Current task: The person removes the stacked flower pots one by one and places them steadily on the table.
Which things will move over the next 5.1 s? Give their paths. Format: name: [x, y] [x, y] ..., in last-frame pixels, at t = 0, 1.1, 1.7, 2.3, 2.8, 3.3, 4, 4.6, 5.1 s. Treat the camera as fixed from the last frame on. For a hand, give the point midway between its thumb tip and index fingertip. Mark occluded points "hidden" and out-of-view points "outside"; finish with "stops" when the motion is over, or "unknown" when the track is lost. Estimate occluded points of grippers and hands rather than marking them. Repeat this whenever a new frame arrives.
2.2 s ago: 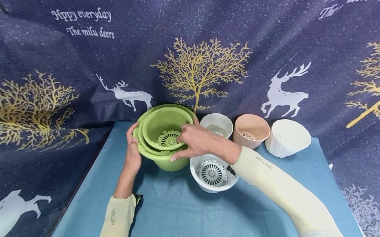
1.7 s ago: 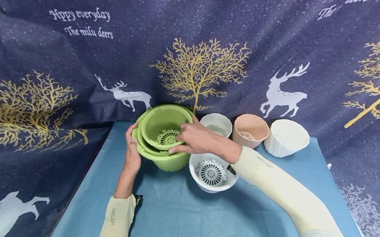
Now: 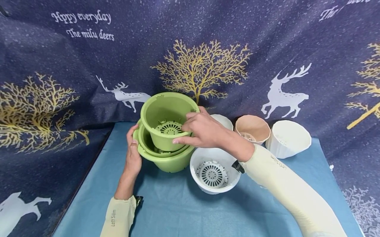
small green flower pot: [170, 122] [180, 117] [190, 117] [200, 119] [211, 122] [222, 127] [235, 132] [244, 135] [255, 139]
right hand: [183, 141] [198, 139] [209, 145] [214, 148] [223, 154] [232, 161] [244, 168] [254, 172] [263, 176]

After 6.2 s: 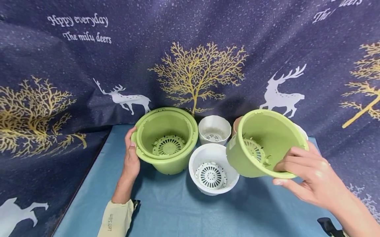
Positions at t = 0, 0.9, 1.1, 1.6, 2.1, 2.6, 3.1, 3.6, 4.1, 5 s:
small green flower pot: [267, 144] [278, 151] [280, 153] [279, 157] [277, 160] [275, 165] [272, 169] [271, 171] [269, 171] [268, 172]
right hand: [275, 181] [286, 187] [286, 188] [284, 191] [280, 193] [276, 195] [272, 197] [271, 198] [269, 198] [268, 198]

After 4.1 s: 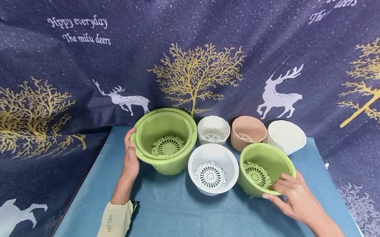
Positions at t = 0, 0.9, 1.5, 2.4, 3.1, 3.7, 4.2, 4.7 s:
right hand: [268, 198] [266, 197] [263, 195] [261, 184] [254, 182] [245, 179] [238, 175] [231, 168]

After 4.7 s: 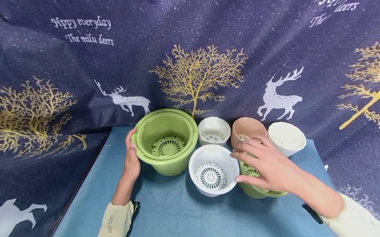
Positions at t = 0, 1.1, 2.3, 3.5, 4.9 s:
right hand: [232, 168] [214, 162] [192, 157] [180, 157] [175, 159]

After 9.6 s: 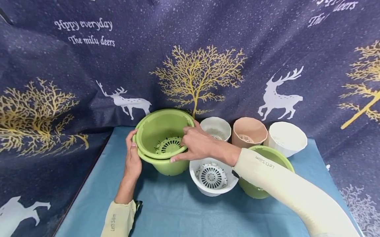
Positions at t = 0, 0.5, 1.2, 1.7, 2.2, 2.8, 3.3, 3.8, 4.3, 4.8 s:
medium green flower pot: [165, 135] [165, 134] [165, 131] [165, 129] [165, 127] [166, 124] [168, 120] [171, 117] [178, 117] [187, 118]
right hand: [180, 158] [180, 158] [181, 155] [181, 152] [181, 150] [183, 145] [187, 142] [194, 141] [198, 143] [208, 148]

